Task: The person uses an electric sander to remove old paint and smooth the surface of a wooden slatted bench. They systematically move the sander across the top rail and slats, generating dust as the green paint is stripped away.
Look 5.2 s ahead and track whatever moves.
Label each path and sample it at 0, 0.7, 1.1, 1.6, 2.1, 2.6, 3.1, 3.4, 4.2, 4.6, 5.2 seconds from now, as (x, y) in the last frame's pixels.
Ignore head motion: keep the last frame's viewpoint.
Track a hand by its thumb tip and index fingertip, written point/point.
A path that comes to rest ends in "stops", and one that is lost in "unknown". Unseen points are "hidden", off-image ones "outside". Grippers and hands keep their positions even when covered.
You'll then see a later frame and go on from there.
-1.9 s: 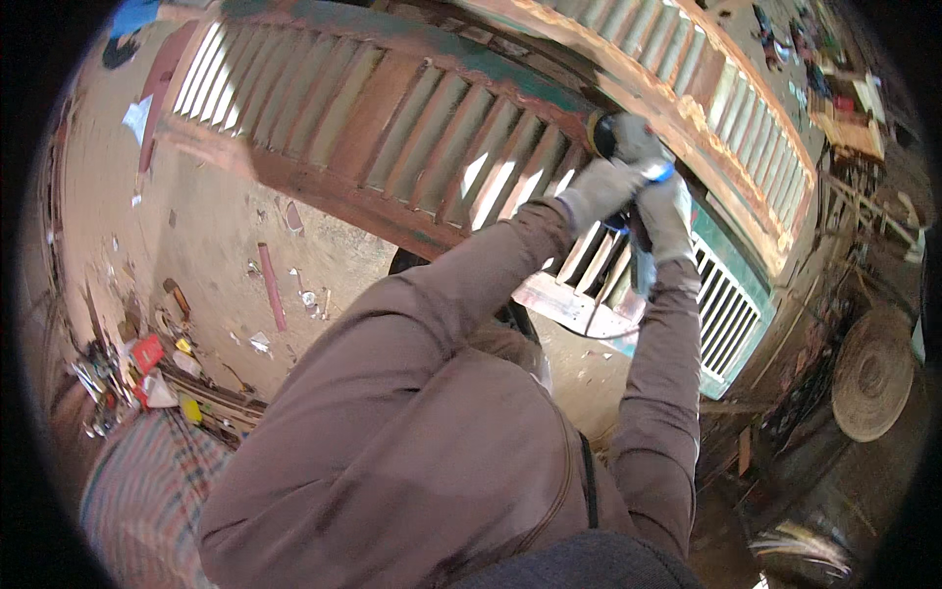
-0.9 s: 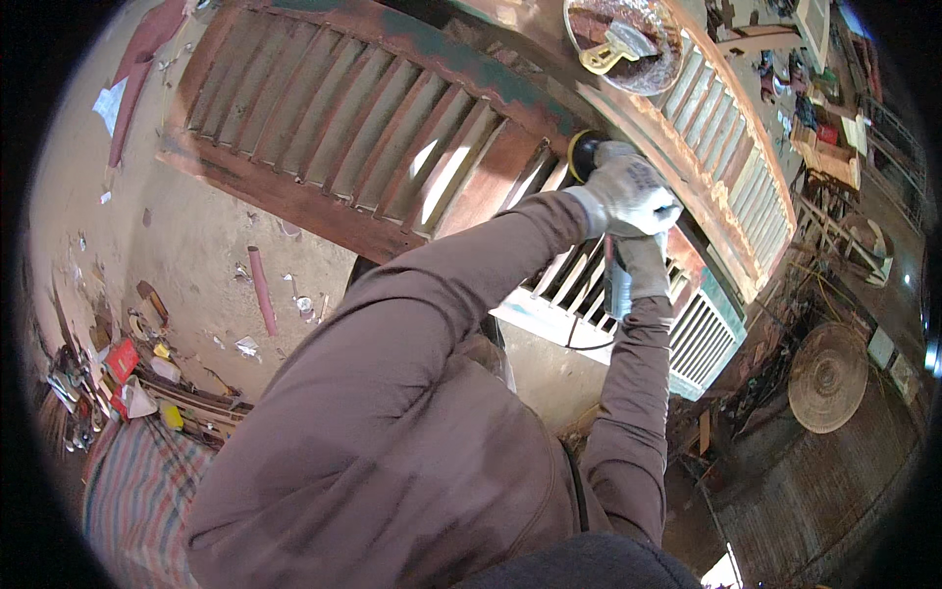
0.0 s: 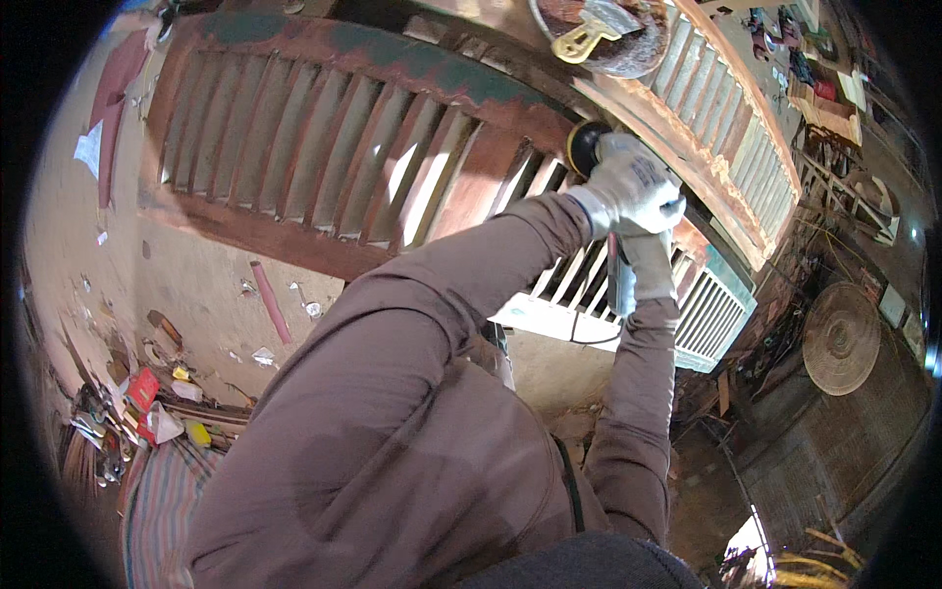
corded electric disc sander: (620, 206) (624, 229) (600, 205) (665, 264) (602, 199) (642, 243) (642, 228) (678, 272) (470, 101) (477, 123) (488, 131)
left hand: (680, 212)/(658, 207) (679, 236)/(654, 226) (667, 218)/(647, 210) (713, 275)/(698, 266) (660, 204)/(650, 200) (696, 252)/(676, 239) (694, 233)/(677, 225) (723, 284)/(709, 272) (542, 72)/(521, 70) (541, 94)/(517, 97) (554, 100)/(525, 102)
right hand: (614, 219)/(626, 195) (611, 215)/(632, 198) (597, 205)/(626, 188) (654, 255)/(677, 245) (585, 193)/(607, 176) (633, 223)/(654, 213) (621, 215)/(646, 199) (664, 268)/(687, 255) (474, 90)/(497, 61) (473, 111)/(493, 90) (482, 119)/(508, 96)

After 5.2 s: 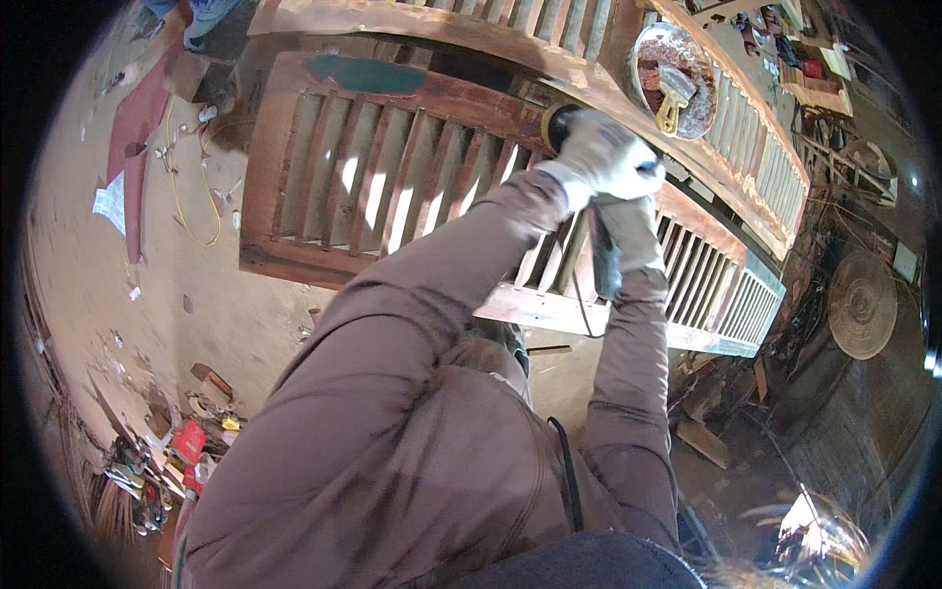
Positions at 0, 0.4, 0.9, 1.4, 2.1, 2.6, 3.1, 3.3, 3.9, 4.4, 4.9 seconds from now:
corded electric disc sander: (596, 188) (586, 198) (570, 187) (581, 189) (635, 223) (622, 219) (483, 132) (551, 170) (382, 108) (447, 135) (399, 119)
left hand: (657, 169)/(630, 168) (647, 184)/(624, 179) (643, 175)/(620, 172) (644, 179)/(618, 176) (697, 224)/(679, 218) (684, 208)/(663, 205) (537, 88)/(515, 96) (606, 143)/(581, 145) (421, 46)/(418, 59) (486, 87)/(470, 97) (436, 59)/(423, 70)
right hand: (583, 175)/(598, 153) (583, 184)/(601, 164) (573, 186)/(598, 162) (566, 186)/(601, 160) (634, 231)/(656, 211) (620, 224)/(632, 198) (476, 125)/(499, 90) (546, 161)/(557, 143) (378, 87)/(399, 62) (474, 137)/(479, 121) (406, 96)/(429, 79)

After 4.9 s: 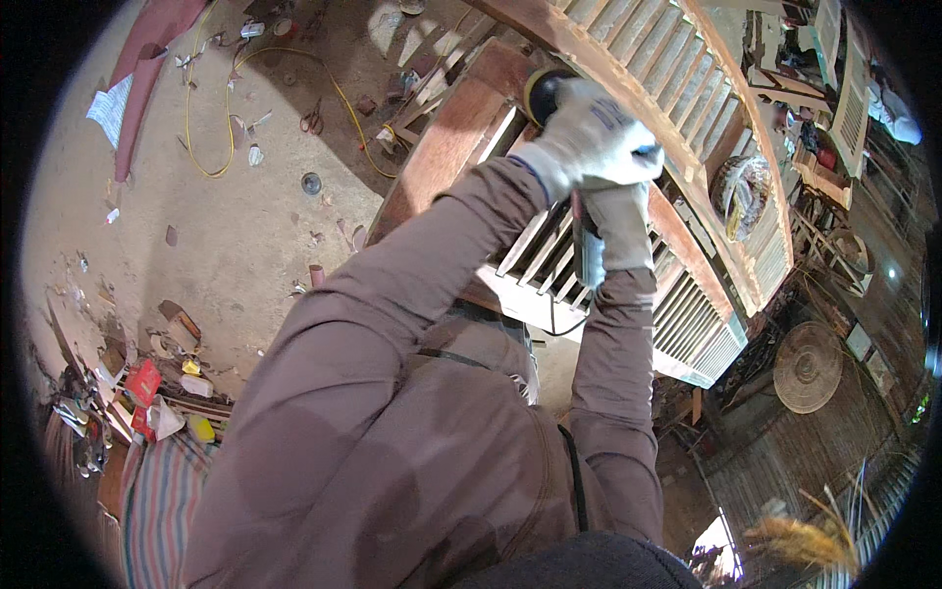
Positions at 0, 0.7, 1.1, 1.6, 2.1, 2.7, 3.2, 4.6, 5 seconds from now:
corded electric disc sander: (578, 166) (581, 159) (606, 213) (586, 191) (578, 162) (481, 228) (613, 204) (611, 439) (586, 467)
left hand: (655, 154)/(631, 147) (656, 147)/(631, 139) (675, 222)/(653, 210) (660, 188)/(640, 179) (650, 151)/(624, 145) (543, 213)/(534, 202) (680, 206)/(655, 200) (513, 395)/(519, 371) (528, 348)/(525, 334)
right hand: (583, 142)/(602, 133) (578, 138)/(597, 121) (607, 203)/(628, 189) (586, 176)/(610, 155) (589, 156)/(588, 138) (485, 239)/(495, 204) (605, 188)/(623, 169) (642, 449)/(635, 426) (600, 483)/(605, 465)

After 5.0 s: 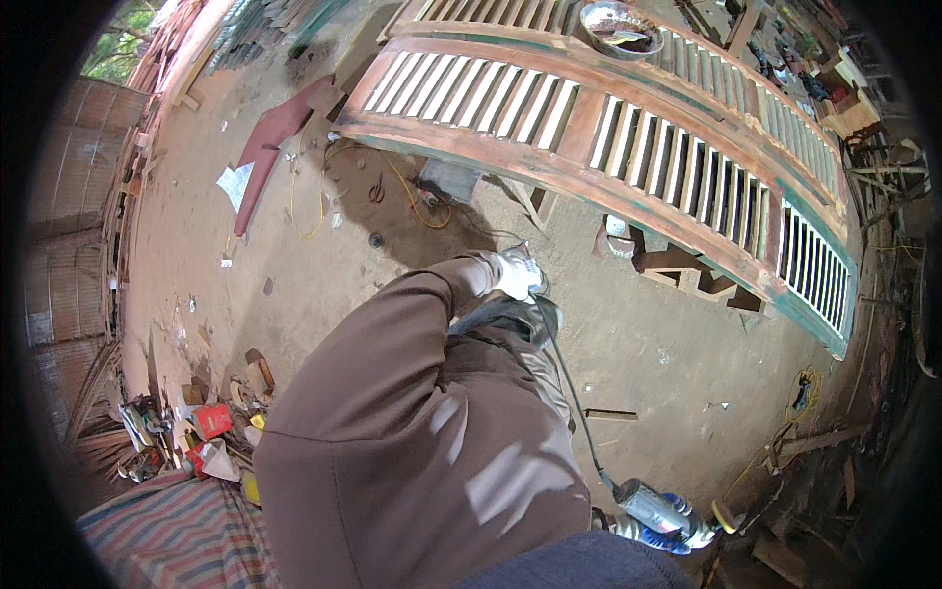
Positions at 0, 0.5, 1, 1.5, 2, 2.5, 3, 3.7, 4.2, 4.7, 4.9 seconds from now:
corded electric disc sander: (664, 514) (709, 509) (788, 471) (810, 355) (780, 318) (824, 362) (832, 375) (788, 316) (812, 353) (776, 306) (772, 302)
left hand: (529, 301)/(525, 287) (631, 309)/(607, 303) (728, 368)/(721, 352) (801, 389)/(809, 373) (800, 321)/(805, 311) (841, 363)/(840, 359) (852, 367)/(847, 365) (812, 311)/(812, 303) (833, 349)/(830, 345) (801, 290)/(802, 287) (796, 288)/(798, 284)
right hand: (691, 542)/(698, 506) (719, 543)/(733, 503) (814, 476)/(804, 460) (807, 354)/(806, 352) (768, 326)/(772, 313) (816, 359)/(818, 354) (824, 368)/(825, 366) (775, 322)/(783, 301) (807, 357)/(811, 346) (767, 306)/(771, 291) (762, 305)/(767, 292)

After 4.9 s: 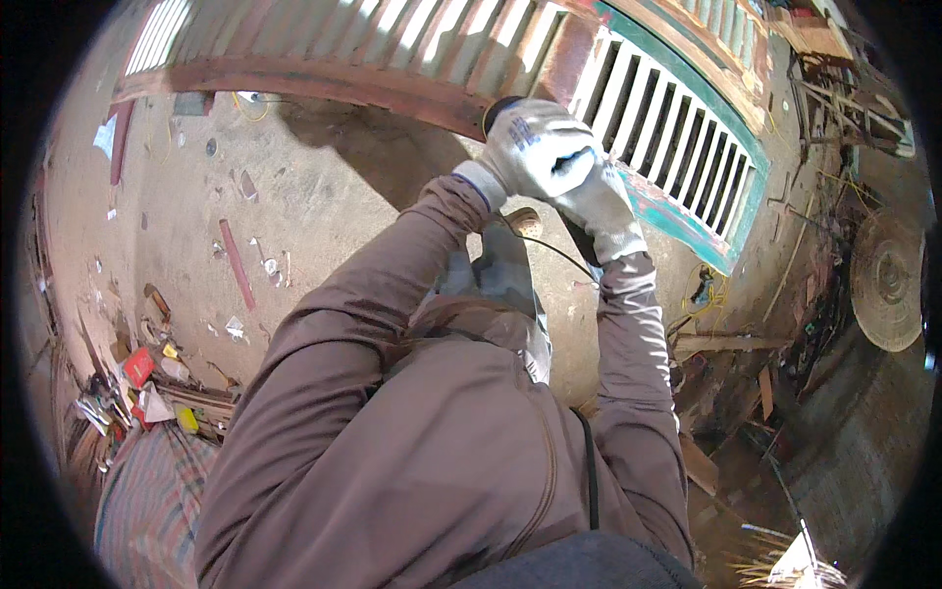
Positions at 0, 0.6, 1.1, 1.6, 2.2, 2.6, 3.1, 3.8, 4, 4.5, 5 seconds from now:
corded electric disc sander: (549, 174) (661, 262) (617, 215) (586, 191) (701, 280) (712, 295) (683, 258) (700, 304) (713, 309) (680, 279) (673, 268)
left hand: (586, 154)/(594, 148) (694, 270)/(695, 264) (661, 219)/(663, 210) (628, 187)/(639, 181) (729, 287)/(731, 281) (741, 304)/(739, 297) (714, 262)/(718, 260) (731, 315)/(733, 308) (740, 322)/(739, 314) (713, 287)/(716, 282) (700, 275)/(708, 273)
right hand: (541, 177)/(561, 158) (646, 267)/(661, 256) (605, 233)/(623, 207) (580, 203)/(594, 189) (685, 287)/(695, 278) (702, 298)/(714, 290) (664, 263)/(678, 249) (684, 313)/(701, 302) (703, 311)/(720, 301) (666, 284)/(681, 274) (655, 271)/(670, 268)

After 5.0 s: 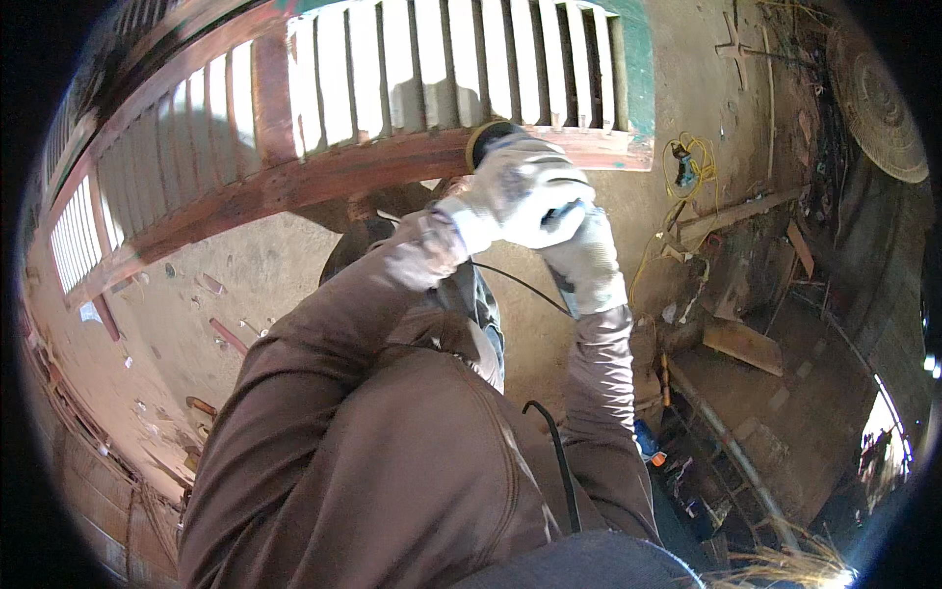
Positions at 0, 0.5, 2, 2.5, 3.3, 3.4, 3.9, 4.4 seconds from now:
corded electric disc sander: (539, 209) (662, 179) (679, 107) (681, 78) (680, 78) (684, 98) (679, 55) (665, 72)
left hand: (571, 208)/(582, 199) (699, 184)/(700, 174) (708, 99)/(703, 88) (704, 69)/(698, 57) (705, 63)/(698, 52) (705, 86)/(699, 73) (706, 41)/(697, 28) (687, 57)/(682, 45)
right hand: (528, 218)/(549, 204) (650, 191)/(662, 168) (683, 105)/(672, 92) (683, 85)/(672, 70) (682, 77)/(673, 68) (684, 103)/(674, 92) (681, 59)/(666, 38) (672, 76)/(662, 65)

